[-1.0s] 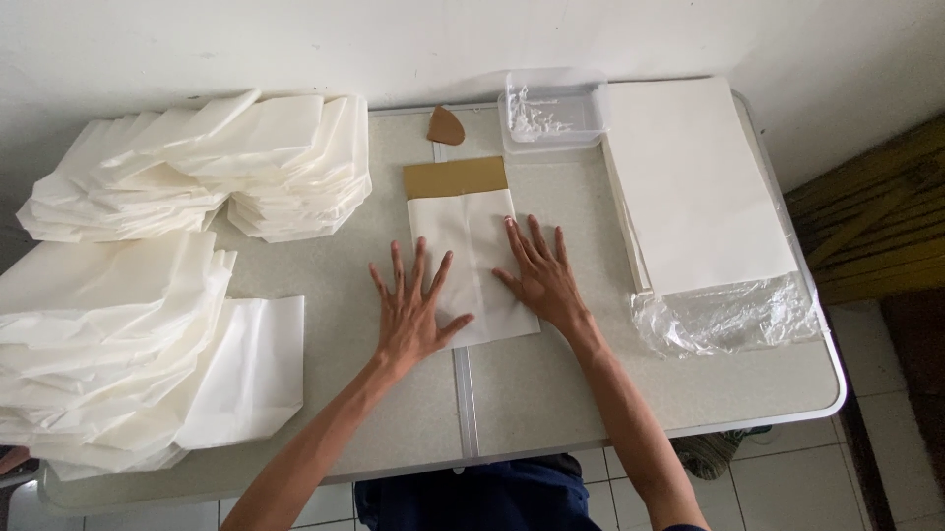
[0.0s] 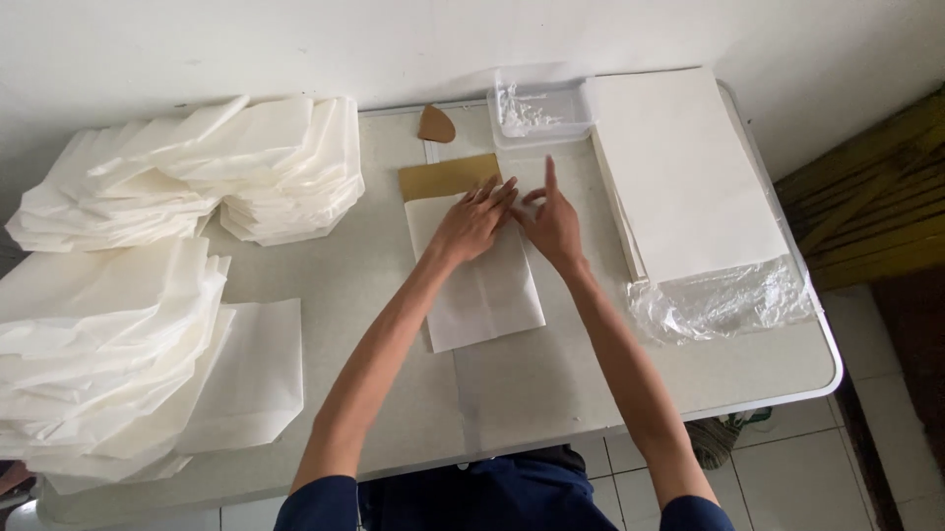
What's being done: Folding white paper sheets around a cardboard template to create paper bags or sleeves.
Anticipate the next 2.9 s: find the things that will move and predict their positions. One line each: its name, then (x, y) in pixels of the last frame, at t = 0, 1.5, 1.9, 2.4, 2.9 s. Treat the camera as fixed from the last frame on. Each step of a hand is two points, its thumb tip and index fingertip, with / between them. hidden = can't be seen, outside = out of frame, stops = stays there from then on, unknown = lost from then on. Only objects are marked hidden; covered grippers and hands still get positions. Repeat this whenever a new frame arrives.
white paper sheet folded around a brown cardboard template: (471, 257) (463, 247) (461, 246) stops
left hand: (511, 216)/(521, 195) (490, 206)/(507, 178) (442, 218)/(428, 188) (449, 224)/(430, 192) (467, 305)/(448, 250)
right hand: (512, 209)/(551, 155) (518, 336)/(535, 229) (478, 222)/(472, 179) (455, 220)/(450, 177) (459, 214)/(453, 176)

